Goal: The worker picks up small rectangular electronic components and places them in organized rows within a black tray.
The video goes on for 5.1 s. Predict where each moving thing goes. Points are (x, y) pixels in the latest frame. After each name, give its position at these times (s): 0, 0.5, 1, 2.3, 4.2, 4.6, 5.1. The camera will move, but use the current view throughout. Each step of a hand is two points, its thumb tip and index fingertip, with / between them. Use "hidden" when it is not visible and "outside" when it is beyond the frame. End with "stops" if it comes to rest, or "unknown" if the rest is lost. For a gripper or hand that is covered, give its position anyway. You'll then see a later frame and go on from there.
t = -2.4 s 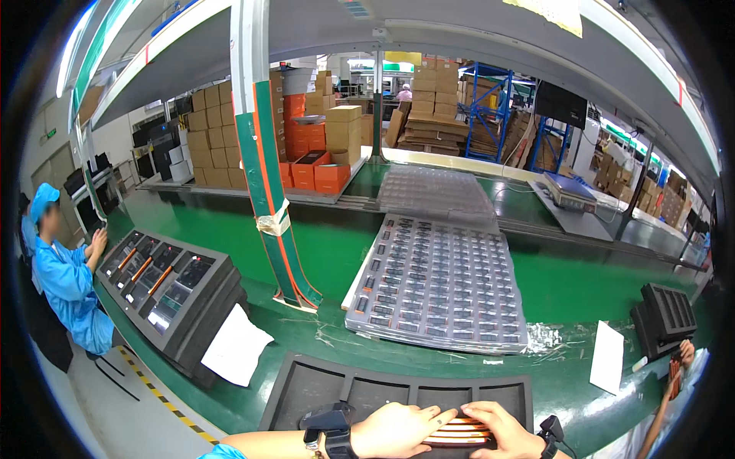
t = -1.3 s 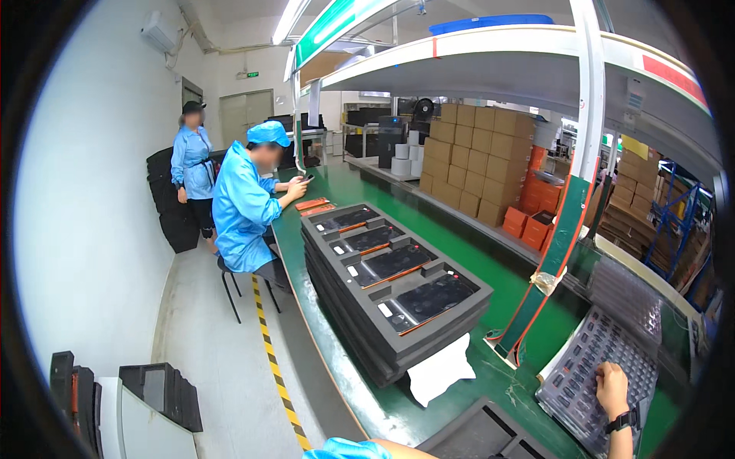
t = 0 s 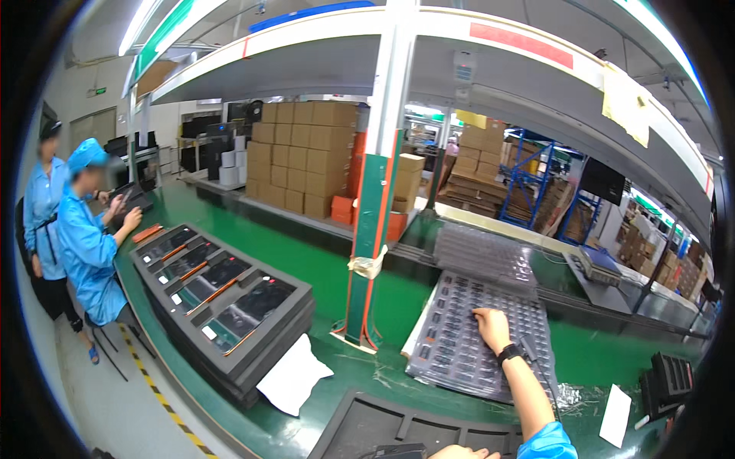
stack of orange-edged phones: hidden hidden hidden (519, 437) outside stops
left hand: outside outside outside (504, 456)/(498, 444) outside/(494, 456) outside/(495, 457) outside/(490, 458)
right hand: (478, 316)/(477, 312) (479, 322)/(477, 317) (483, 311)/(483, 307) (511, 446)/(512, 440) outside/(518, 458) outside outside

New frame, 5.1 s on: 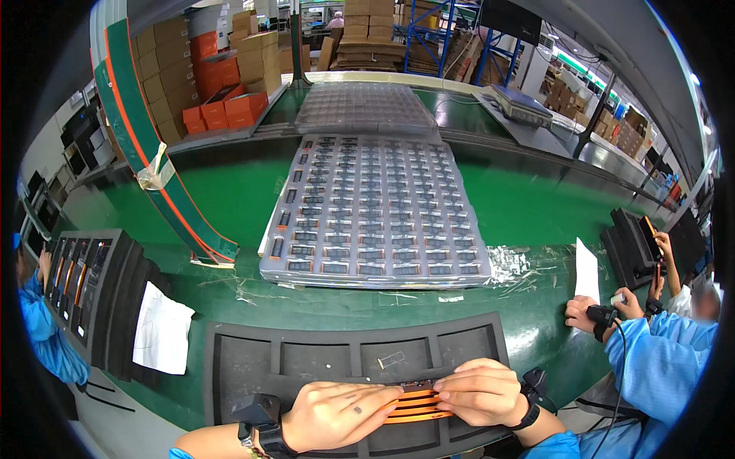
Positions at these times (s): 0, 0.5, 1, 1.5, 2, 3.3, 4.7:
stack of orange-edged phones: (413, 405) (419, 406) (421, 409) (414, 398) (411, 396) (400, 394) (415, 392)
left hand: (389, 408)/(395, 390) (394, 412)/(400, 398) (400, 414)/(406, 401) (388, 399)/(397, 385) (378, 390)/(389, 381) (391, 400)/(395, 385) (393, 397)/(396, 384)
right hand: (437, 405)/(442, 397) (423, 370)/(416, 361) (408, 362)/(403, 352) (470, 374)/(486, 368) (454, 381)/(457, 373) (412, 407)/(413, 395) (436, 410)/(439, 395)

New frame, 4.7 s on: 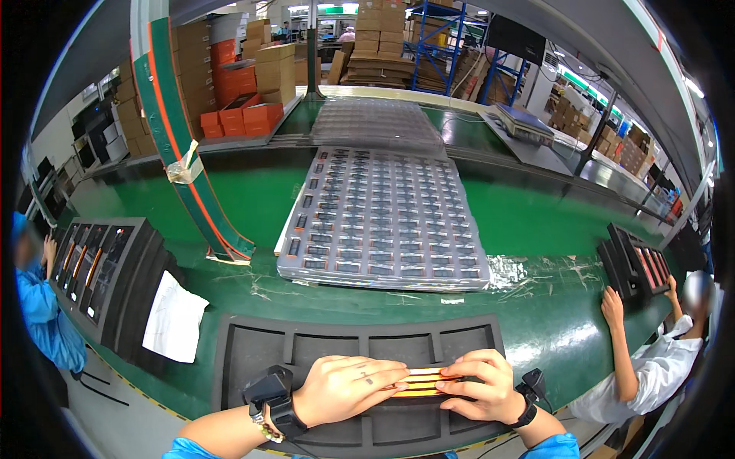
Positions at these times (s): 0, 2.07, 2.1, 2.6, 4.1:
stack of orange-edged phones: (418, 382) (399, 345) (396, 341) (388, 331) (581, 316)
left hand: (398, 386)/(401, 373) (393, 393)/(370, 362) (392, 388)/(368, 356) (369, 359)/(380, 360) (247, 387)/(228, 348)
right hand: (438, 401)/(441, 386) (464, 376)/(470, 358) (466, 372)/(470, 353) (413, 367)/(400, 356) (472, 373)/(483, 335)

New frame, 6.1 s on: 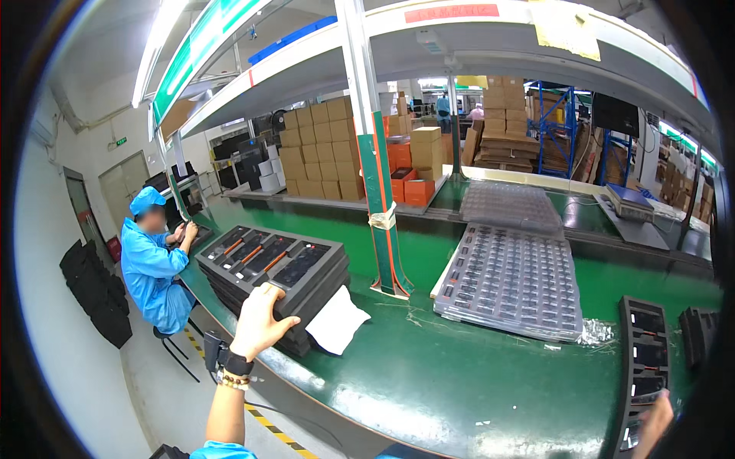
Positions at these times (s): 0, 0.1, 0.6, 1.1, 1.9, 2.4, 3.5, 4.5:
black foam tray: (266, 259) (264, 264) (345, 319) (456, 386) (459, 379) stops
stack of orange-edged phones: (264, 257) (261, 262) (338, 319) (460, 381) (534, 370) stops
left hand: (299, 326)/(285, 300) (302, 331)/(291, 303) (433, 415)/(449, 389) (349, 384)/(359, 380) (388, 355)/(377, 348) (411, 363)/(399, 346) (444, 359)/(447, 366) (520, 378)/(522, 385)
right hand: (658, 392)/(643, 407) (605, 394)/(597, 408) (460, 354)/(452, 351) (558, 401)/(556, 411) (582, 315)/(583, 323) (566, 319)/(568, 324) (572, 309)/(572, 317) (569, 309)/(570, 316)

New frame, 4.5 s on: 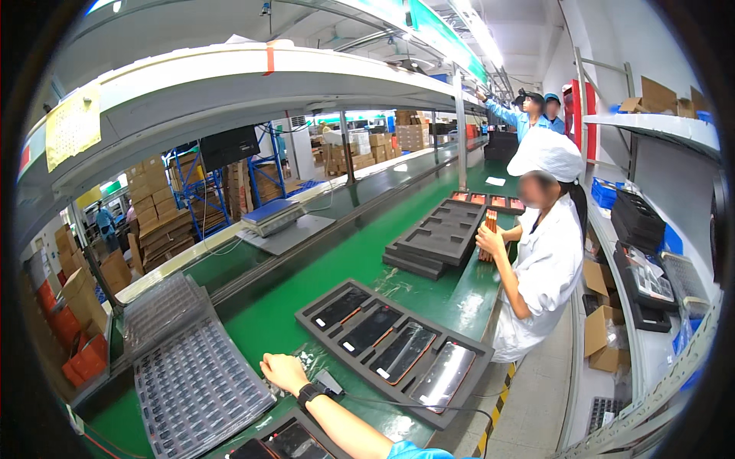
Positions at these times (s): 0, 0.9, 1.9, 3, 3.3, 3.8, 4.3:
stack of orange-edged phones: (281, 446) outside outside hidden hidden hidden hidden
clear plastic tray of components: (197, 387) (197, 387) (197, 387) (197, 387) (197, 387) (212, 382) (216, 381)
right hand: (261, 362)/(270, 365) (270, 359)/(279, 361) (276, 344)/(285, 350) (171, 367)/(171, 366) (174, 366)/(173, 363) (169, 337)/(171, 335) (176, 338)/(176, 335)

